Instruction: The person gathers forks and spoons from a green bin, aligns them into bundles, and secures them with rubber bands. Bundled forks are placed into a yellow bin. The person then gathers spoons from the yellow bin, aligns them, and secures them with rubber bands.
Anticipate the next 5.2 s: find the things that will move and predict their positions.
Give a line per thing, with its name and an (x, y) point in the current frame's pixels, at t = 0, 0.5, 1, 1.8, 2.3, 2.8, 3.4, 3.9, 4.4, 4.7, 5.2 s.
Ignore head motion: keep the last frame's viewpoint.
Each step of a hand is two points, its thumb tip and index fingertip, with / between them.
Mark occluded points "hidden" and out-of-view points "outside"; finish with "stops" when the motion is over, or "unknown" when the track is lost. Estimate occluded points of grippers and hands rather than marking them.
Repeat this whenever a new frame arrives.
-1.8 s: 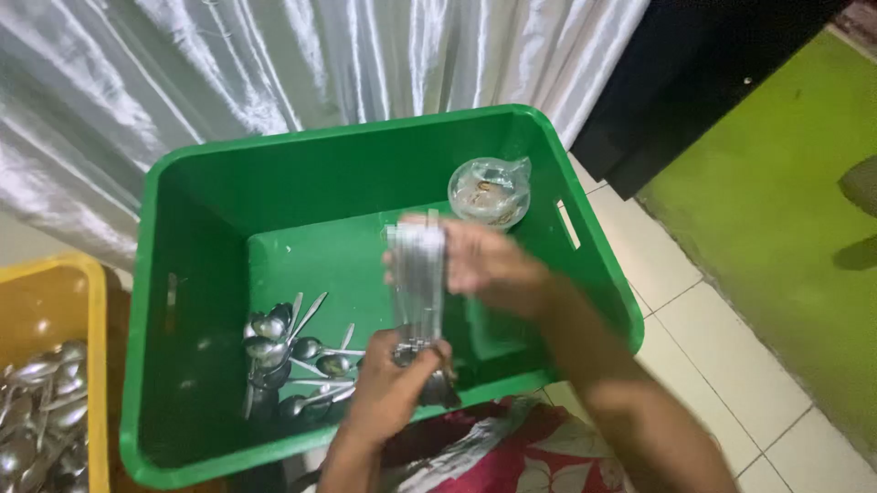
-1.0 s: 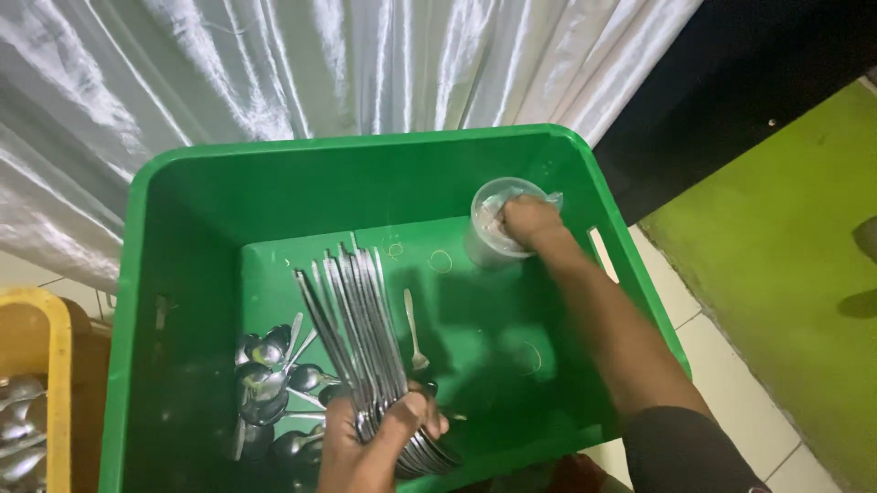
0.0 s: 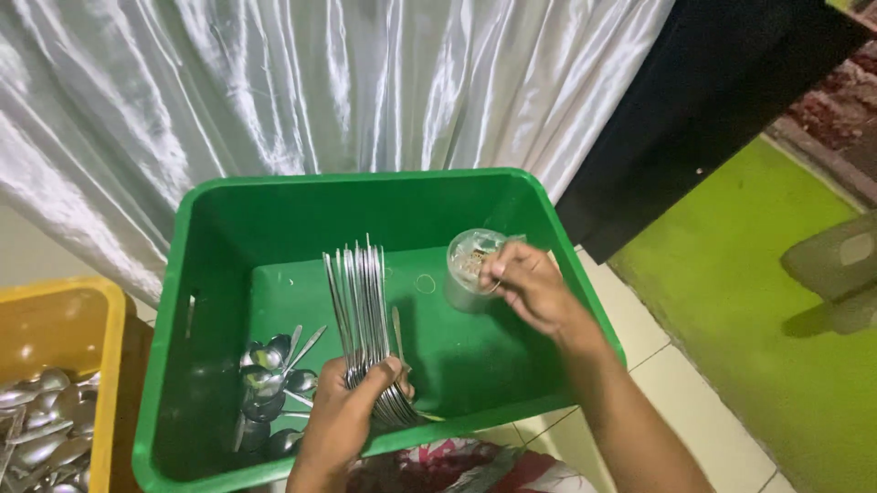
bundle of metal forks: (367, 336) (443, 359) (506, 448) (387, 376) (430, 385) (473, 408) (457, 434) (420, 388) (410, 382) (452, 385) (404, 393)
yellow rubber band: (489, 278) (495, 302) (498, 418) (476, 452) (478, 369) (472, 402) (464, 411) (462, 373) (461, 395) (467, 398) (452, 403)
left hand: (391, 361)/(405, 378) (456, 409)/(451, 401) outside (416, 427)/(425, 405) (454, 442)/(452, 428) (473, 462)/(456, 466) (496, 446)/(493, 444) (414, 372)/(436, 403) (387, 363)/(426, 365) (454, 392)/(453, 410) (392, 372)/(413, 387)
right hand: (496, 269)/(501, 272) (500, 354)/(475, 258) (533, 451)/(479, 396) outside (539, 307)/(546, 235) (469, 418)/(433, 325) (473, 418)/(439, 369) (561, 379)/(536, 404) (615, 427)/(602, 348) (493, 390)/(476, 284) (592, 453)/(567, 477)

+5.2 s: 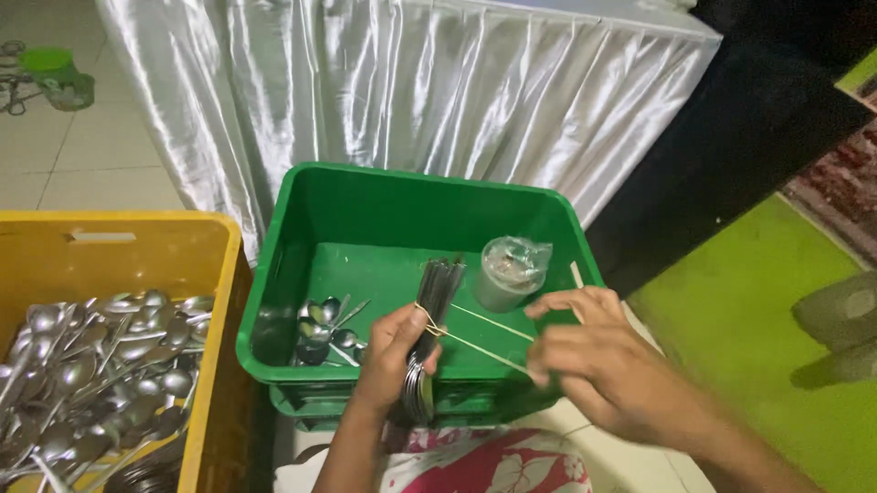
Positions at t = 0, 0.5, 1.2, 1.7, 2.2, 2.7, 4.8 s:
bundle of metal forks: (428, 336) (447, 342) (469, 369) (430, 356) (354, 407) outside outside
yellow rubber band: (469, 334) (452, 331) (472, 324) (433, 346) (348, 412) hidden hidden
left hand: (421, 317)/(434, 333) (464, 345)/(462, 343) (478, 346)/(486, 373) (420, 323)/(449, 354) (361, 417)/(374, 396) outside outside
right hand: (572, 372)/(552, 392) (515, 309)/(512, 267) (473, 332)/(453, 303) (539, 283)/(521, 299) unknown

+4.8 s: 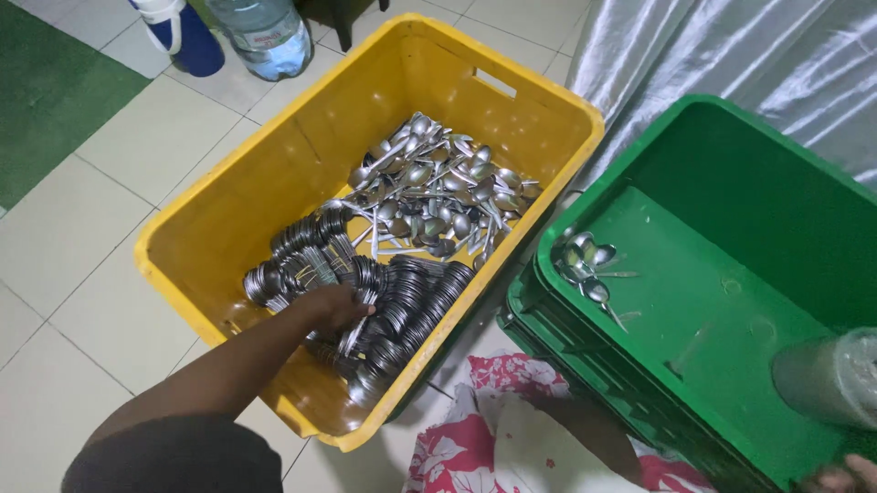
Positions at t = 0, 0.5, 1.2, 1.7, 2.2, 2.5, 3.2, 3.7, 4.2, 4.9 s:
bundle of metal forks: (343, 308) (370, 301) (370, 301) hidden hidden hidden hidden hidden hidden hidden
stack of metal spoons: hidden hidden hidden hidden hidden hidden (803, 353) (780, 347) (684, 386) (734, 380)
left hand: (370, 311)/(349, 320) (386, 301)/(384, 288) (577, 321)/(565, 290) (596, 325)/(582, 315) (583, 331)/(571, 329) (655, 310)/(638, 284) (624, 361)/(627, 351) (736, 294)/(733, 327) (607, 307)/(602, 302) (595, 324)/(588, 322)
right hand: outside/(864, 433) outside outside outside (740, 403)/(702, 376) (689, 368)/(683, 358) (788, 345)/(771, 336) (767, 349)/(764, 313) (676, 389)/(674, 388) (724, 375)/(728, 385)

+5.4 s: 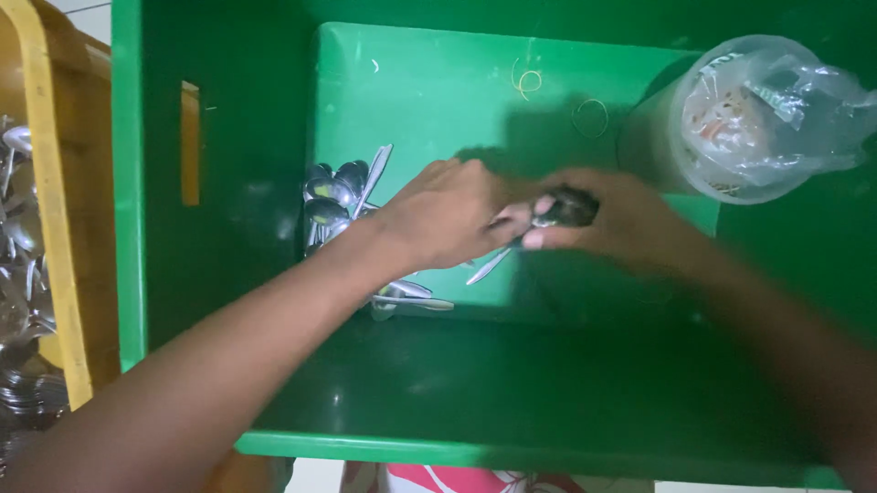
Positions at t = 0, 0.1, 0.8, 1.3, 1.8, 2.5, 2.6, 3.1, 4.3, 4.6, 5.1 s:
stack of metal spoons: (569, 210) (566, 225) (631, 195) (685, 161) (693, 166) (676, 157) (706, 150) (716, 160) (698, 193) (689, 183) (640, 177)
left hand: (508, 224)/(494, 230) (539, 216)/(529, 221) (485, 189)/(475, 183) (479, 212)/(486, 174) (427, 226)/(413, 226) (532, 212)/(530, 186) (475, 198)/(458, 179) (435, 192)/(460, 184) (424, 210)/(428, 178) (454, 155)/(439, 147) (590, 284)/(636, 288)
right hand: (541, 236)/(544, 200) (532, 242)/(530, 207) (596, 155)/(591, 173) (687, 119)/(685, 99) (688, 136)/(672, 114) (702, 98)/(690, 80) (766, 81)/(750, 77) (707, 114)/(695, 96) (670, 168)/(667, 140) (647, 159)/(657, 154) (647, 138)/(629, 130)

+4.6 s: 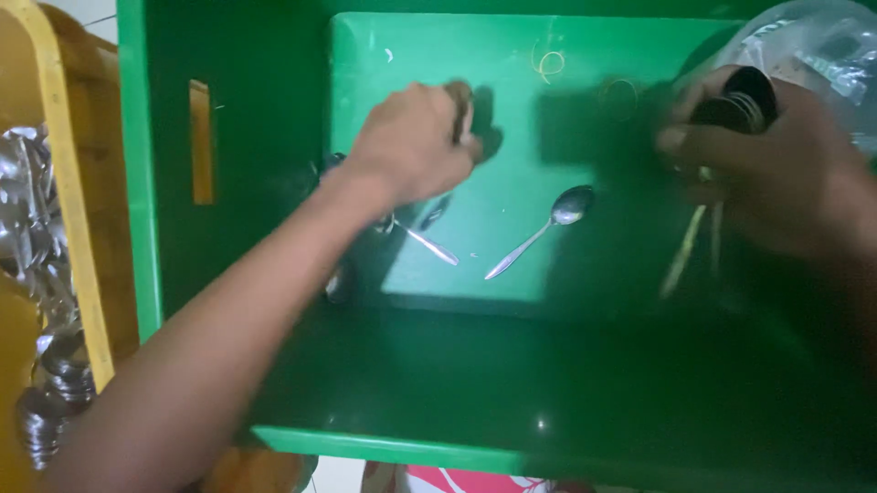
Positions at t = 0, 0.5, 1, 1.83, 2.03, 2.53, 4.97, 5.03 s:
stack of metal spoons: (715, 171) (661, 166) (771, 163) (742, 121) (740, 120) (706, 155) (724, 147) (728, 147)
left hand: (464, 148)/(449, 139) (605, 282)/(655, 286) (447, 230)/(445, 232) (423, 177)/(421, 155) (426, 173)/(421, 149) (456, 147)/(455, 151) (515, 113)/(543, 99) (528, 130)/(552, 121)
right hand: (668, 147)/(680, 141) (669, 125)/(649, 116) (776, 116)/(769, 68) (706, 125)/(692, 100) (697, 140)/(681, 105) (655, 126)/(657, 107) (655, 139)/(682, 96) unknown

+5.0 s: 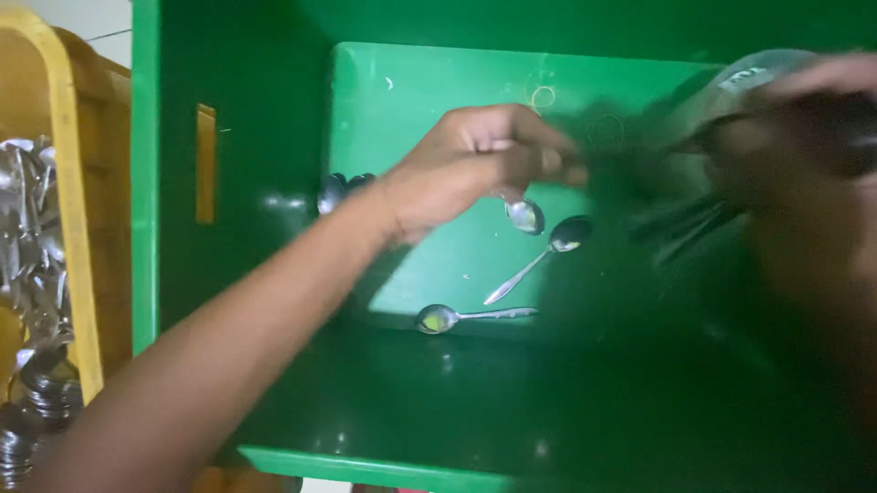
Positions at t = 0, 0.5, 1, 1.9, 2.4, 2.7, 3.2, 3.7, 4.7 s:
stack of metal spoons: (734, 189) (762, 189) (794, 190) (780, 227) (703, 212) (640, 236) (638, 206) (634, 209) (730, 179)
metal spoon: (513, 205) (513, 205) (513, 205) (513, 205) (505, 199) (501, 196) (498, 193) (462, 183) (462, 183)
metal spoon: hidden hidden hidden hidden (608, 292) (536, 231) (520, 232) (542, 235) hidden
small bunch of metal spoons: hidden hidden (327, 256) (327, 256) (327, 256) (327, 256) (327, 256) (327, 256) (309, 232)
left hand: (548, 168)/(569, 160) (378, 175)/(381, 174) (457, 135)/(461, 138) (371, 161)/(359, 144) (579, 209)/(586, 200) (550, 203)/(552, 195) (462, 229)/(472, 183) (535, 219)/(531, 210) (334, 247)/(321, 249)

